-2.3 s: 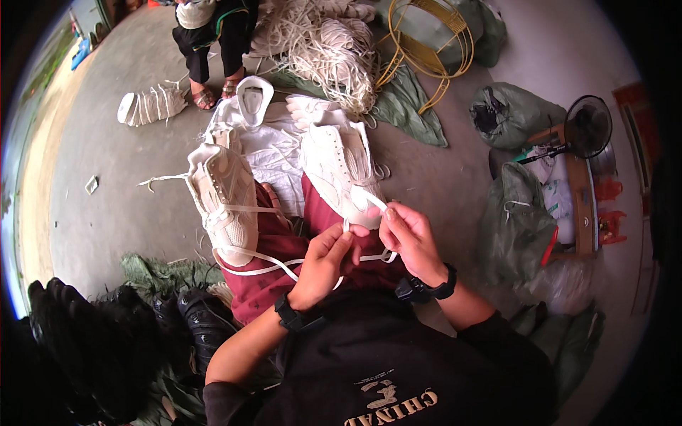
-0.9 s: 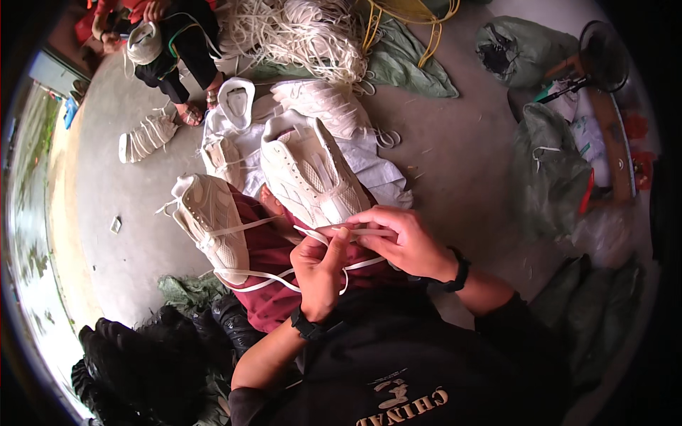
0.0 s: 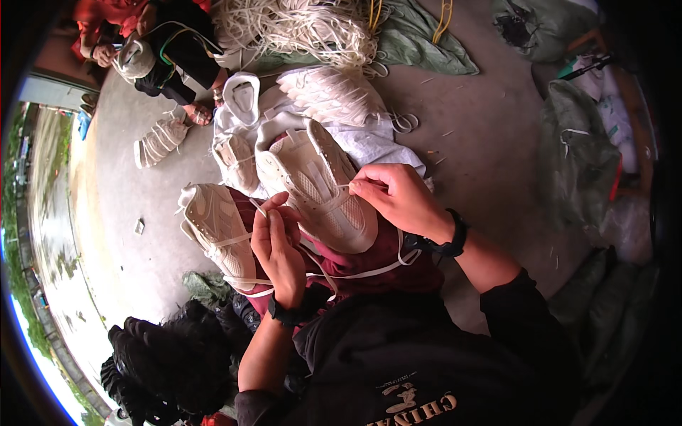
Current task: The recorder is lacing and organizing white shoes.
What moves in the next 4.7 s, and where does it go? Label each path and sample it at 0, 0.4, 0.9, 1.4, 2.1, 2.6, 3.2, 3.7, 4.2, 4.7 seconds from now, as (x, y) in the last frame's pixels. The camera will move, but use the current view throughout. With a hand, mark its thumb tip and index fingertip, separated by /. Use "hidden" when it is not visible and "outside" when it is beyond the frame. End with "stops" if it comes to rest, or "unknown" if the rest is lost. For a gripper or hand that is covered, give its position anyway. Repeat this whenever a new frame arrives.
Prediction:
white sneaker: (318, 187) (324, 183) (338, 183) (341, 181) (342, 169) (339, 151) (359, 159) stops
flat white shoelace: (328, 204) (343, 194) (356, 187) (365, 182) (375, 179) (404, 177) (488, 198) (496, 201) stops
left hand: (275, 208)/(287, 192) (291, 191)/(308, 179) (326, 134)/(321, 130) (343, 126)/(338, 128) (361, 143)/(371, 142) (407, 149)/(413, 148) (485, 165)/(486, 162) (495, 164)/(494, 160) (499, 168)/(496, 164) (487, 163)/(485, 162)
right hand: (358, 185)/(363, 188) (368, 179)/(370, 185) (373, 180)/(372, 183) (380, 173)/(380, 178) (389, 171)/(388, 177) (419, 161)/(411, 172) (502, 171)/(500, 172) (508, 167)/(508, 172) (508, 168)/(512, 174) (516, 164)/(511, 170)

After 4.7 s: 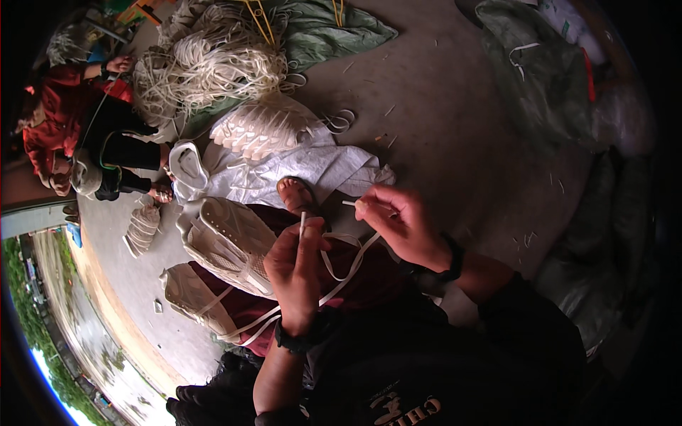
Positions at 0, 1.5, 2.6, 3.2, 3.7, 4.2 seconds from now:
white sneaker: (232, 245) (225, 266) (214, 275) stops
flat white shoelace: (339, 275) (238, 341) (228, 355) (231, 354) stops
left hand: (312, 228)/(321, 219) (160, 259)/(159, 251) (166, 302)/(157, 292) (178, 295)/(169, 293) stops
right hand: (362, 205)/(364, 212) (190, 239)/(188, 236) (169, 255)/(163, 252) (172, 279)/(169, 269) (178, 267)/(178, 263) (178, 275)/(175, 271)

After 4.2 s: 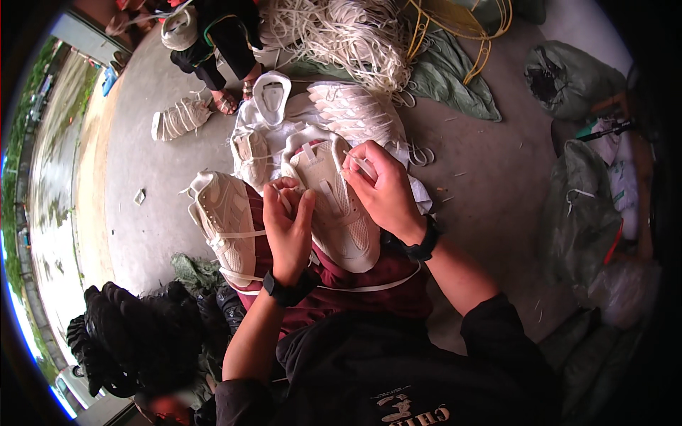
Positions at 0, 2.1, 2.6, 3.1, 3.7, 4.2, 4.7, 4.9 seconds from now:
white sneaker: (331, 200) (320, 212) (316, 212) (315, 216) stops
flat white shoelace: (352, 289) (340, 297) (335, 299) stops
left hand: (313, 191)/(300, 183) (301, 198)/(290, 191) (298, 198)/(287, 193) (282, 210)/(285, 202) (295, 253)/(308, 235) (290, 233)/(309, 243) (316, 220)/(298, 232) (315, 221)/(297, 231)
right hand: (351, 168)/(357, 162) (340, 178)/(347, 175) (346, 184)/(345, 185) (361, 181)/(356, 187) (356, 218)/(361, 231) (348, 220)/(358, 223) (343, 217)/(357, 216) (338, 219)/(355, 221)

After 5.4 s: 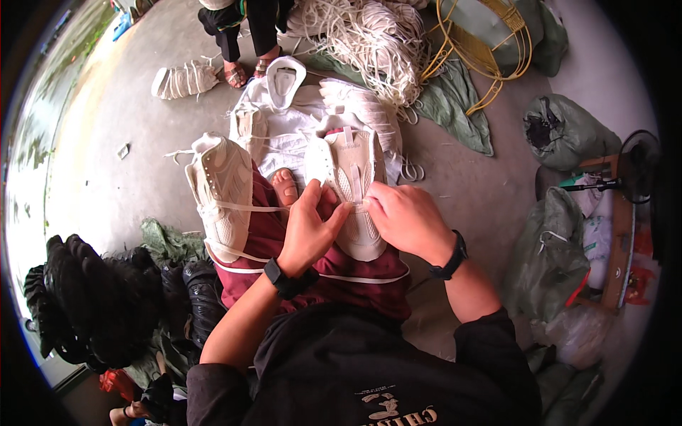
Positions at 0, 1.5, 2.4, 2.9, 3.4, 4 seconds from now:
white sneaker: (348, 190) (349, 188) (359, 187) (363, 191) stops
flat white shoelace: (352, 279) (351, 202) (354, 198) (354, 204) (354, 210) (321, 248)
left hand: (351, 203)/(330, 204) (347, 203)/(335, 204) (142, 221)/(146, 224) (79, 260)/(82, 259) (60, 276)/(63, 274) (68, 301)/(69, 292)
right hand: (371, 199)/(379, 199) (371, 196)/(391, 200) (397, 196)/(404, 203) (417, 222)/(421, 235) (431, 220)/(426, 229) (404, 236)/(404, 243)

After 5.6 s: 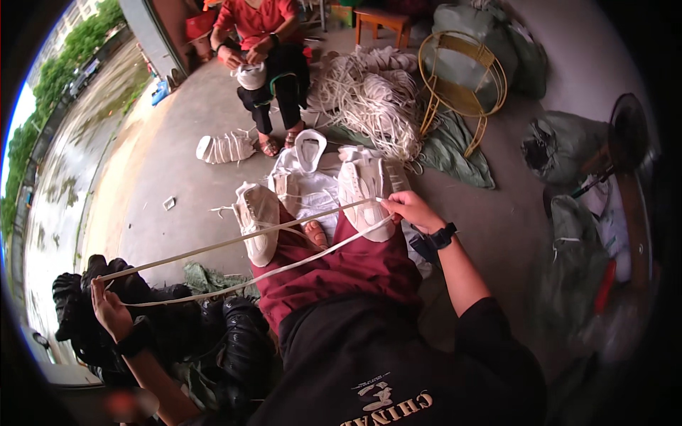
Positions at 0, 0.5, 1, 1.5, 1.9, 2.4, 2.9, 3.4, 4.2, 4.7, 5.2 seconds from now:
flat white shoelace: (346, 207) (369, 192) (372, 189) (366, 191) (356, 192) (341, 192) (317, 196) (332, 185) (355, 188) (369, 183) (378, 181)
left hand: (97, 283)/(97, 274) (85, 252)/(86, 245) (67, 247)/(65, 235) (69, 244)/(63, 223) (57, 244)/(55, 235) (74, 245)/(77, 240) (67, 243)/(68, 241) (83, 244)/(83, 241) (87, 234)/(89, 231) (94, 244)/(95, 244) (101, 250)/(101, 250)
right hand: (385, 200)/(390, 211) (400, 186)/(401, 180) (395, 174)/(401, 172) (379, 178)/(373, 175) (376, 181)/(371, 179) (364, 183)/(365, 181) (359, 190)/(359, 187) (354, 178)/(358, 175) (374, 175)/(371, 171) (403, 175)/(401, 172) (422, 165)/(418, 164)

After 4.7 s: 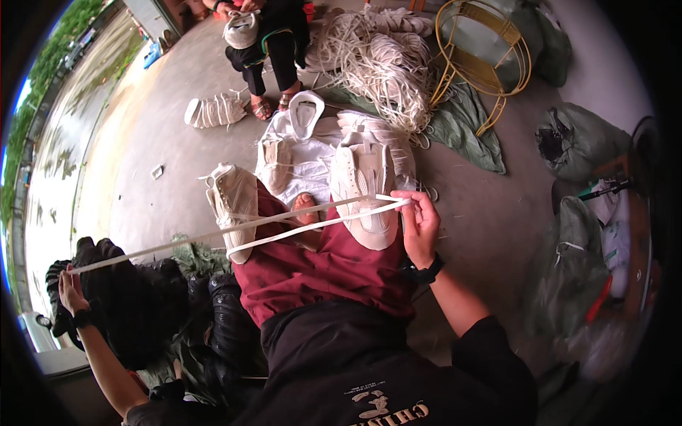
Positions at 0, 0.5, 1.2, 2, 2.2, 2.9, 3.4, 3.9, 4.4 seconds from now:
flat white shoelace: (360, 198) (373, 195) (391, 199) (464, 229) (475, 233) (501, 261) (490, 268) (510, 297) (530, 390)
left hand: (66, 269)/(68, 266) (73, 273)/(74, 271) (68, 275)/(69, 271) (113, 136)/(119, 134) (127, 114)/(132, 112) (125, 102)/(132, 100) (41, 261)/(44, 252) (48, 271)/(40, 258) outside
right hand: (408, 199)/(405, 194) (437, 186)/(431, 182) (533, 218)/(527, 210) (599, 270)/(597, 266) (600, 279)/(598, 276) (607, 290)/(605, 287) (608, 279)/(607, 275) (630, 255)/(628, 244) (619, 268)/(608, 257)

